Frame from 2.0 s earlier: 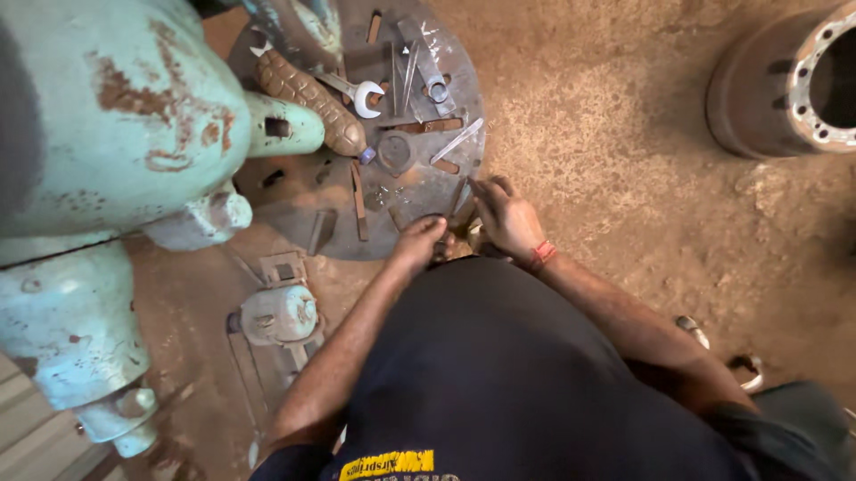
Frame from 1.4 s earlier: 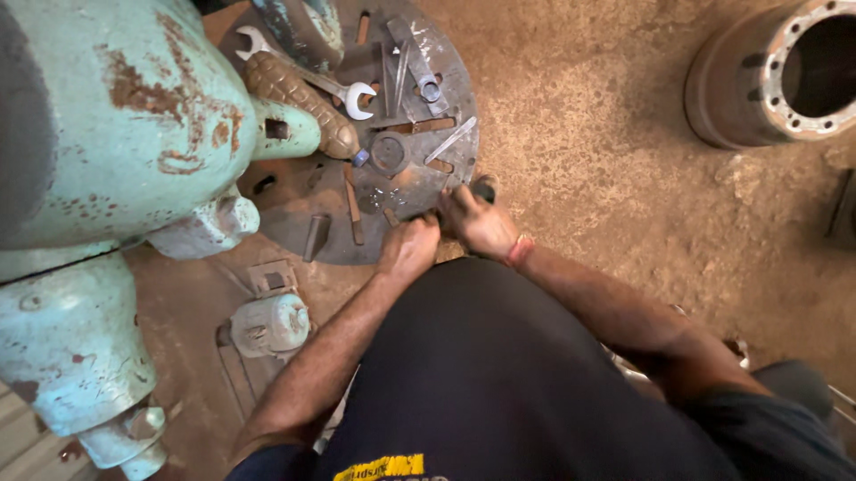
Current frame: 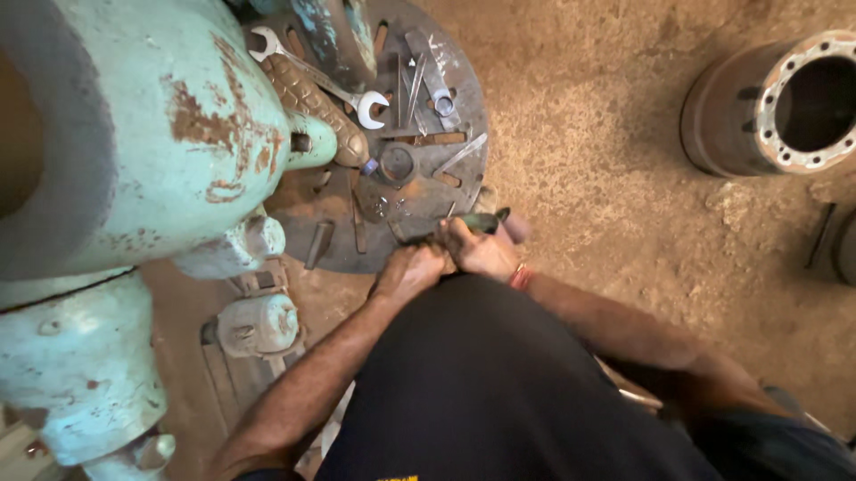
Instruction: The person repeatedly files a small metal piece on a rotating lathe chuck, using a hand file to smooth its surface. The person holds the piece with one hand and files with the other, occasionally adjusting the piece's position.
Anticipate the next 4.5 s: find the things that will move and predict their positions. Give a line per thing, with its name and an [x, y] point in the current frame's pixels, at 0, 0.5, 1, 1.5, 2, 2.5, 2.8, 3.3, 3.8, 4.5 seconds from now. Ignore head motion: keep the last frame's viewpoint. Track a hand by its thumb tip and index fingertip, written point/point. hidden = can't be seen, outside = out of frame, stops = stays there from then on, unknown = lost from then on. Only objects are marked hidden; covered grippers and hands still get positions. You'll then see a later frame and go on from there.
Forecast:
hand file with green handle: [461, 226] [460, 207] [470, 217] [467, 222] [463, 232] [464, 208] [473, 227] [476, 234] [471, 231] [465, 220]
small thin metal piece: [444, 230] [434, 224] [433, 243] [433, 245] [434, 244] [430, 212] [443, 215] [455, 192] [443, 216] [440, 239]
left hand: [431, 257]/[429, 254] [433, 230]/[436, 243] [427, 238]/[431, 244] [427, 237]/[431, 248] [427, 238]/[431, 250] [421, 224]/[420, 224] [433, 213]/[436, 204] [456, 206]/[463, 207] [440, 228]/[454, 234] [445, 230]/[449, 240]
right hand: [454, 230]/[446, 214] [468, 204]/[460, 178] [460, 238]/[446, 207] [462, 243]/[452, 215] [468, 236]/[455, 208] [487, 216]/[476, 180] [476, 244]/[467, 228] [475, 256]/[469, 220] [478, 244]/[482, 234] [462, 233]/[451, 203]

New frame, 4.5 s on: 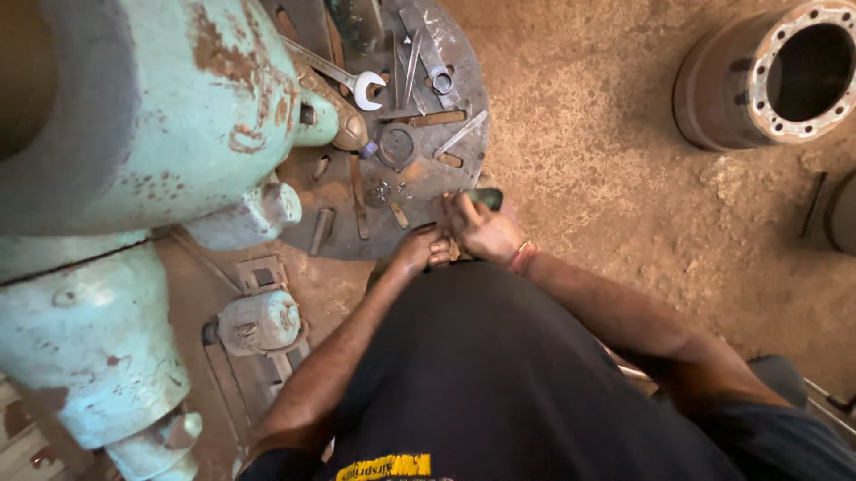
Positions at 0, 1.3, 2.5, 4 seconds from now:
hand file with green handle: [465, 204] [483, 189] [469, 202] [480, 185]
right hand: [463, 218]/[451, 188] [481, 214]/[461, 186] [467, 221]/[446, 193] [480, 213]/[458, 179]

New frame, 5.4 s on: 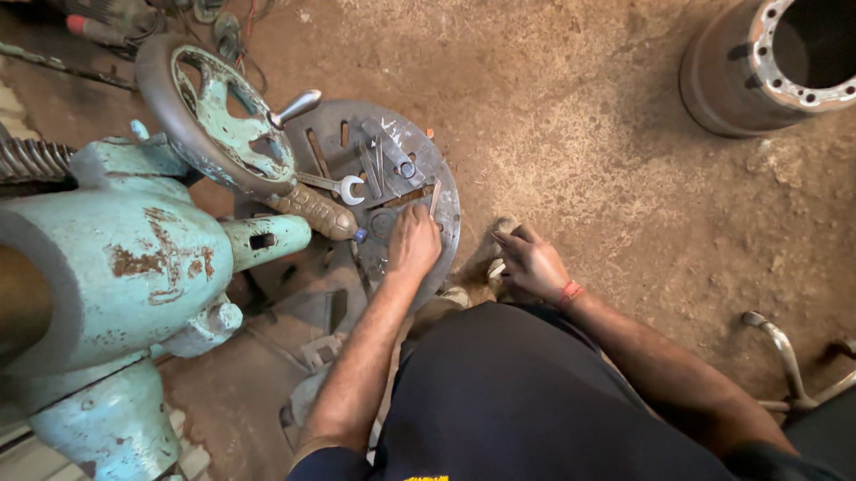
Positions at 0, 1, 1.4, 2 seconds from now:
hand file with green handle: [500, 254] [466, 263] [460, 252] [471, 245]
shiny narrow metal strip: [435, 199] [440, 265] [441, 268] [455, 272]
left hand: [434, 218]/[426, 214] [436, 275]/[430, 277] [435, 286]/[433, 283] [454, 290]/[447, 290]
right hand: [506, 258]/[494, 236] [475, 268]/[466, 243] [461, 273]/[438, 248] [473, 265]/[450, 234]

